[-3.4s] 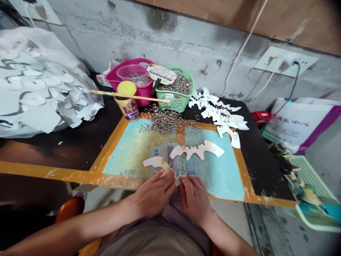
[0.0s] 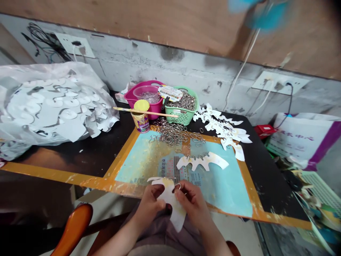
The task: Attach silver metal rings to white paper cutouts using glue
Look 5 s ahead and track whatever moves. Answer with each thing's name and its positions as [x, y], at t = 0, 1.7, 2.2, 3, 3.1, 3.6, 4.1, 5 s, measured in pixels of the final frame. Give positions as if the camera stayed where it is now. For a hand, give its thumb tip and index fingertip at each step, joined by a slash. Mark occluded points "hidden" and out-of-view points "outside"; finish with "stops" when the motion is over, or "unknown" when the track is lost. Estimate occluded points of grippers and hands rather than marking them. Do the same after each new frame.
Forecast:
white paper cutout with metal rings: [169, 193] [173, 192] [174, 196] [169, 186] [169, 185] [175, 186] [167, 189] [171, 194]
right hand: [174, 191]/[176, 199] [179, 192]/[181, 201] [184, 193]/[180, 194] [175, 182]/[175, 180] [175, 183]/[173, 181] [184, 185]/[180, 186] [175, 185]/[172, 188] [178, 190]/[171, 187]

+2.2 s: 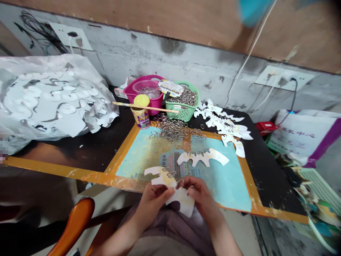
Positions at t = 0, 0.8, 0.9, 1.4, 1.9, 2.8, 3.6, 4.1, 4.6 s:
white paper cutout with metal rings: [175, 191] [170, 180] [169, 180] [175, 181] [168, 184] [171, 189] [175, 188] [176, 187] [172, 190]
left hand: [177, 188]/[175, 188] [168, 179]/[165, 176] [167, 178]/[165, 176] [164, 199]/[162, 180] [158, 199]/[149, 183] [168, 183]/[171, 188] [170, 188]/[173, 188] [169, 188]/[172, 191] [164, 187]/[175, 186]
right hand: [184, 187]/[180, 189] [176, 177]/[175, 175] [175, 178]/[174, 177] [184, 180]/[181, 181] [175, 180]/[173, 183] [178, 185]/[171, 182] [183, 192]/[175, 185] [181, 192]/[177, 178] [179, 194]/[174, 177]

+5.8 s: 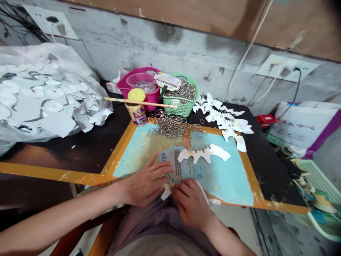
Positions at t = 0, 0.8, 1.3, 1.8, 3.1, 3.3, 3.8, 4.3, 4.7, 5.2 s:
white paper cutout with metal rings: [169, 189] [168, 190] [170, 191] [168, 194] [168, 192] [170, 187] [178, 185] [179, 189] [179, 191] [179, 181]
left hand: [165, 186]/[171, 184] [162, 187]/[168, 186] [163, 185]/[165, 191] [163, 188]/[164, 192] [159, 204]/[167, 192] [154, 203]/[156, 186] [181, 189]/[182, 191] [180, 198]/[185, 200] [183, 191]/[183, 198] unknown
right hand: [176, 199]/[168, 191] [175, 201]/[166, 188] [178, 194]/[170, 186] [174, 193]/[168, 180] [172, 186]/[170, 188] [174, 184]/[177, 186] [179, 186]/[182, 187] [183, 184]/[186, 193] [182, 184]/[185, 195] [188, 186]/[185, 186]

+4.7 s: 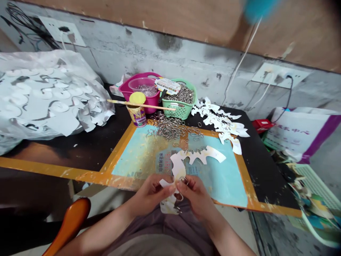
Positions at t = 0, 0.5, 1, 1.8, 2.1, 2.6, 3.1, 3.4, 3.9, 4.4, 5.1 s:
white paper cutout with metal rings: [173, 188] [174, 179] [176, 186] [171, 198] [171, 190] [171, 192] [170, 190] [165, 182] [165, 182] [166, 180] [167, 180]
right hand: [176, 181]/[179, 193] [181, 185]/[180, 184] [174, 188]/[175, 191] [176, 195]/[172, 201] [177, 197]/[173, 200] [174, 192]/[171, 195] [173, 191]/[173, 188] [178, 181]/[170, 185] [172, 183]/[172, 182] [176, 184]/[173, 180] [173, 179]/[175, 182]

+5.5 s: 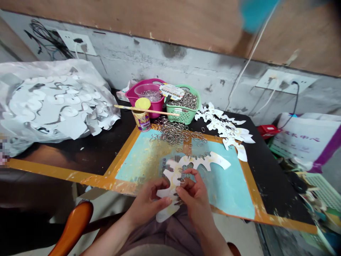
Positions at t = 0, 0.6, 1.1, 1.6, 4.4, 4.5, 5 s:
white paper cutout with metal rings: [172, 191] [170, 190] [165, 200] [167, 194] [162, 195] stops
left hand: [175, 197]/[170, 195] [171, 180]/[166, 192] [170, 182]/[167, 197] [154, 172]/[161, 189] [166, 186]/[162, 189] stops
right hand: [177, 187]/[185, 173] [174, 188]/[175, 195] [172, 197]/[176, 207] [175, 191]/[178, 201] [179, 198]/[173, 203] [180, 197]/[173, 203] [171, 203]/[169, 203]

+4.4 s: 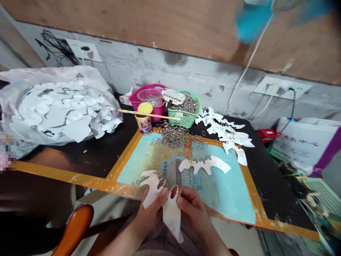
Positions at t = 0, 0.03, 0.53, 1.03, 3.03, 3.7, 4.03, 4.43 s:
white paper cutout with metal rings: [164, 198] [164, 198] [163, 198] [166, 198] [165, 190] [170, 202] stops
left hand: [167, 189]/[163, 192] [167, 189]/[163, 192] [166, 189]/[163, 193] [166, 189]/[162, 192] [175, 195]/[171, 191] unknown
right hand: [181, 201]/[175, 206] [182, 200]/[175, 206] [173, 205]/[171, 206] [183, 197]/[175, 204] [173, 176]/[167, 181] [176, 196]/[179, 202] [180, 194]/[179, 199] [185, 198]/[178, 203]

